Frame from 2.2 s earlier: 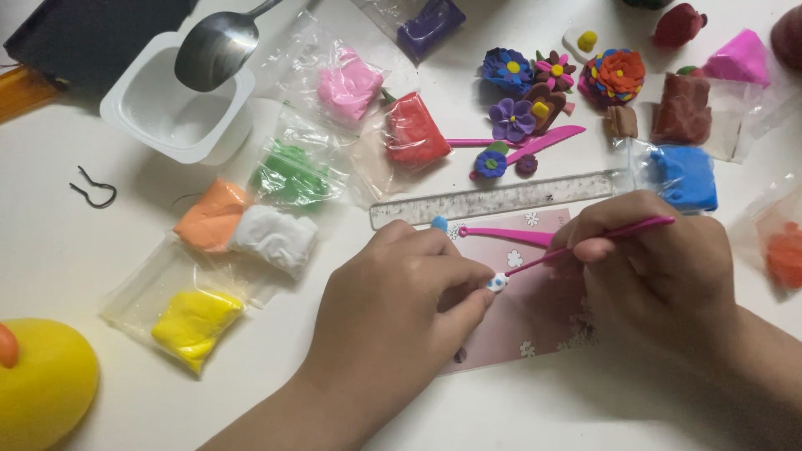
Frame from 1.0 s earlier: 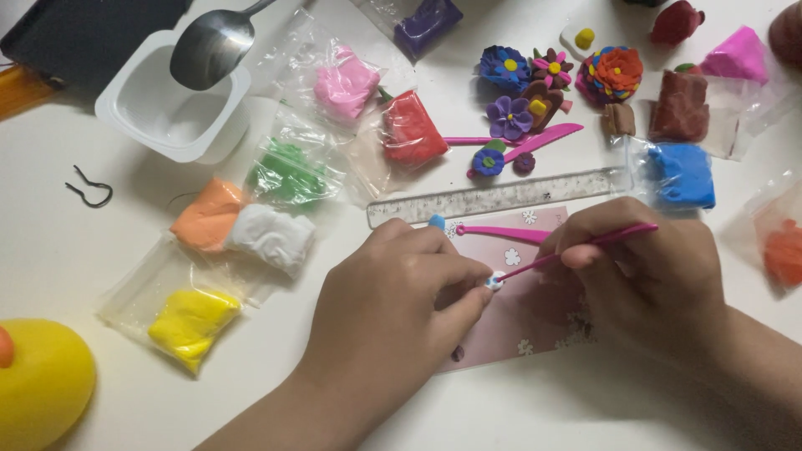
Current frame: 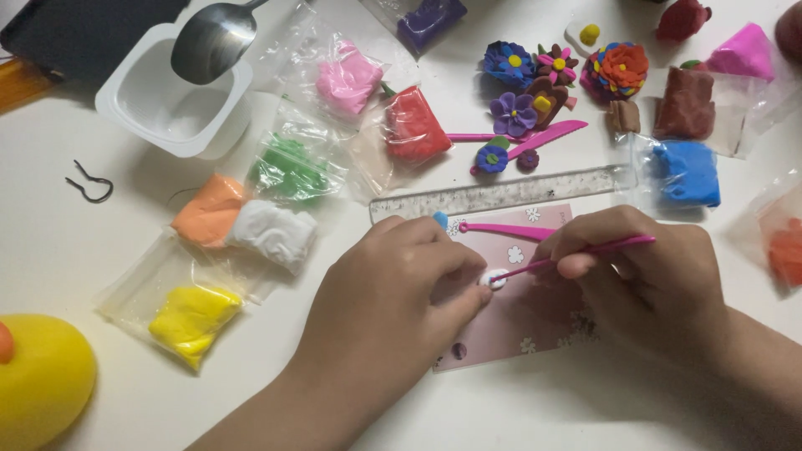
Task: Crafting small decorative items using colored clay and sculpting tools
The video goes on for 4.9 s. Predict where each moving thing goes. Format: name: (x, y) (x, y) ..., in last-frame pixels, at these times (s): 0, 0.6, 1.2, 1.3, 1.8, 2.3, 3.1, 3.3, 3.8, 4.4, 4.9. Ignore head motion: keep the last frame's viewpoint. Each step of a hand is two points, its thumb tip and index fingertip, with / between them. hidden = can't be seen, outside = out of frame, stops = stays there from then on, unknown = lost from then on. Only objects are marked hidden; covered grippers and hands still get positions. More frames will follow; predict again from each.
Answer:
thin pink sculpting stick: (573, 257) (622, 200) (588, 206) (593, 210) (594, 200) stops
small light blue clay lump: (440, 219) (440, 219) (483, 233) (491, 235) (537, 250) hidden hidden hidden hidden hidden hidden
left hand: (482, 292)/(477, 281) (478, 282)/(478, 267) (456, 246)/(463, 240) (456, 251)/(466, 238) (530, 256)/(513, 227) (548, 274)/(527, 179) (518, 255)/(550, 229) (517, 247)/(516, 235) (516, 250)/(499, 256) (463, 195)/(488, 151) (477, 205)/(472, 199)
right hand: (566, 255)/(559, 249) (628, 175)/(604, 214) (533, 212)/(538, 199) (537, 214)/(535, 197) (577, 265)/(543, 245) (560, 245)/(550, 246) (568, 245)/(578, 231) (558, 249)/(579, 236) (615, 226)/(594, 229) (567, 201)/(541, 198) (562, 229)/(570, 221)

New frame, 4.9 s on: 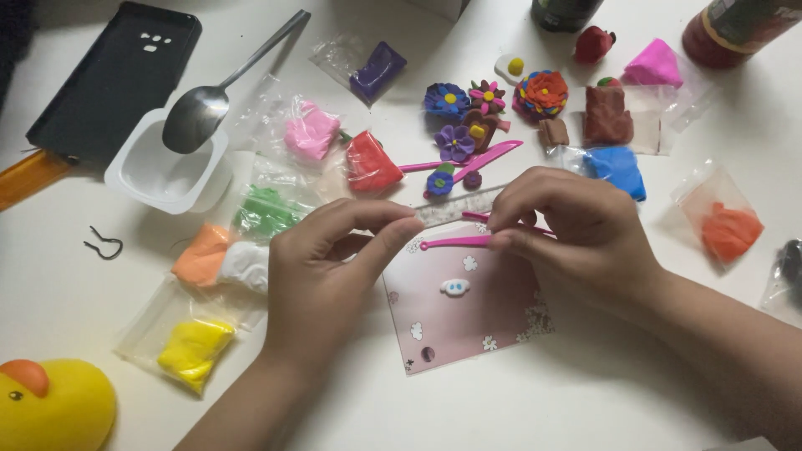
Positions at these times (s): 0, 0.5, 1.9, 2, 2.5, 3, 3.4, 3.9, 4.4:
flattened bit of light blue clay: hidden hidden hidden hidden hidden hidden (462, 252) (444, 255) (465, 219)
left hand: (414, 226)/(410, 222) (408, 225)/(399, 239) (410, 246)/(411, 233) (412, 251)/(415, 238) (383, 274)/(425, 241) (424, 253)/(440, 219) (467, 276)/(459, 229) (445, 267)/(444, 243) (419, 262)/(432, 227)
right hand: (493, 238)/(498, 230) (522, 223)/(515, 241) (475, 253)/(465, 245) (476, 252)/(466, 247) (482, 251)/(482, 241) (473, 273)/(472, 250) (496, 249)/(478, 218) (496, 263)/(468, 224) (500, 210)/(482, 183)

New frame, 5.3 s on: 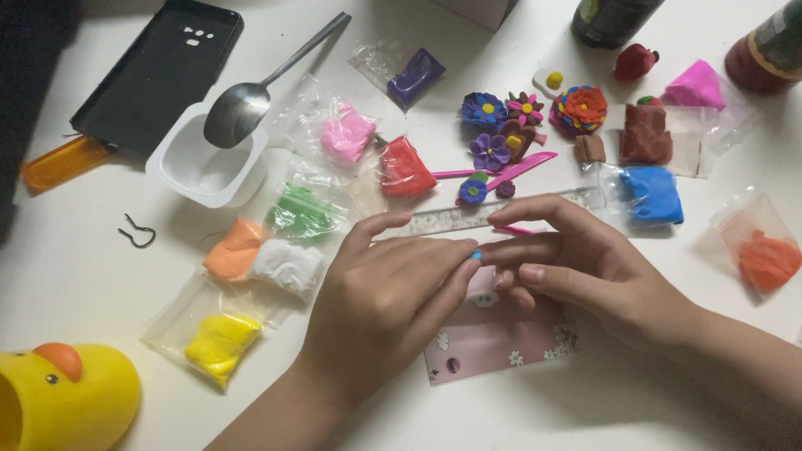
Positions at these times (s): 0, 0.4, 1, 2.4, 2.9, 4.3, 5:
flattened bit of light blue clay: (476, 256) (474, 258) (471, 260) hidden (490, 302) (504, 265) hidden
left hand: (471, 262)/(470, 256) (469, 264)/(471, 257) (463, 264)/(462, 268) (490, 296)/(498, 277) (505, 309)/(475, 297) (481, 286)/(500, 272) (482, 280)/(493, 258)
right hand: (528, 270)/(494, 222) (525, 271)/(494, 221) (518, 280)/(485, 227) (506, 289)/(490, 256) (508, 292)/(518, 269) (499, 293)/(492, 252) (522, 264)/(516, 275)

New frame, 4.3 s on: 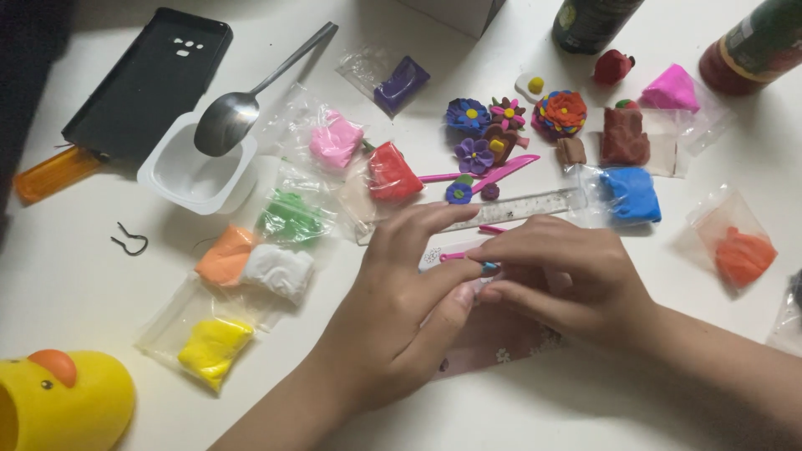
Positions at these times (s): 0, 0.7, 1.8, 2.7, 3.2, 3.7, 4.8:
flattened bit of light blue clay: (489, 267) hidden hidden hidden hidden hidden (541, 249)
left hand: (466, 288)/(485, 274) (468, 283)/(478, 261) (470, 292)/(485, 282) (472, 298)/(473, 292) unknown
right hand: (486, 295)/(479, 255) (507, 266)/(502, 276) (501, 383)/(520, 341) (510, 335)/(503, 326) (521, 251)/(512, 256) (523, 253)/(520, 253) (552, 246)/(530, 230)

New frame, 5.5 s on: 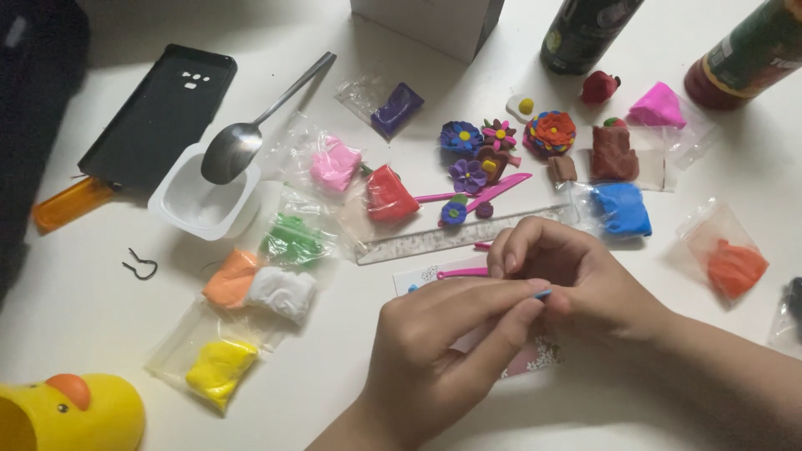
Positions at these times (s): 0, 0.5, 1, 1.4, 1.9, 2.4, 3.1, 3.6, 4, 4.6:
flattened bit of light blue clay: (541, 294) (504, 282) (507, 282) (517, 286) (520, 283) (510, 277) (503, 282) (505, 275) (506, 270) (461, 241)
left hand: (529, 309)/(540, 288) (498, 287)/(500, 301) (497, 287)/(500, 297) (505, 291)/(511, 294) (508, 290)/(512, 297) (497, 283)/(503, 292) (489, 285)/(505, 284) (488, 277)/(501, 298) (497, 278)/(514, 264) (454, 251)/(469, 239)
right hand: (552, 299)/(516, 271) (521, 309)/(504, 265) (514, 298)/(502, 263) (514, 298)/(508, 273) (525, 291)/(511, 268) (526, 284)/(505, 252) (511, 290)/(508, 272) (508, 288)/(498, 269) (513, 276)/(512, 260) (492, 295)/(479, 251)

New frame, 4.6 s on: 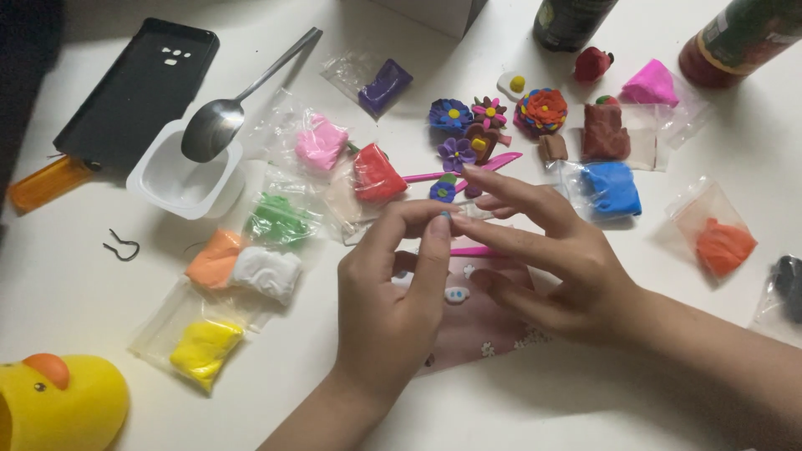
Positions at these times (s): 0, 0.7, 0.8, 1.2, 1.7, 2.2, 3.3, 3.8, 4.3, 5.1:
flattened bit of light blue clay: (446, 214) hidden hidden hidden hidden hidden hidden (512, 261) (560, 296) (568, 329)
left hand: (438, 224)/(455, 213) (491, 254)/(476, 291) (487, 255)/(476, 296) (483, 249)/(497, 259) (497, 252)/(487, 276) (484, 250)/(490, 234) (493, 256)/(506, 248) (492, 253)/(512, 258) (550, 322)/(554, 236) (561, 340)/(566, 310)
right hand: (478, 271)/(464, 224) (490, 277)/(488, 247) (502, 268)/(494, 251) (503, 264)/(495, 238) (498, 270)/(494, 249) (501, 254)/(492, 231) (518, 238)/(518, 232) (511, 256)/(509, 253) (550, 275)/(518, 225) (548, 296)/(492, 255)

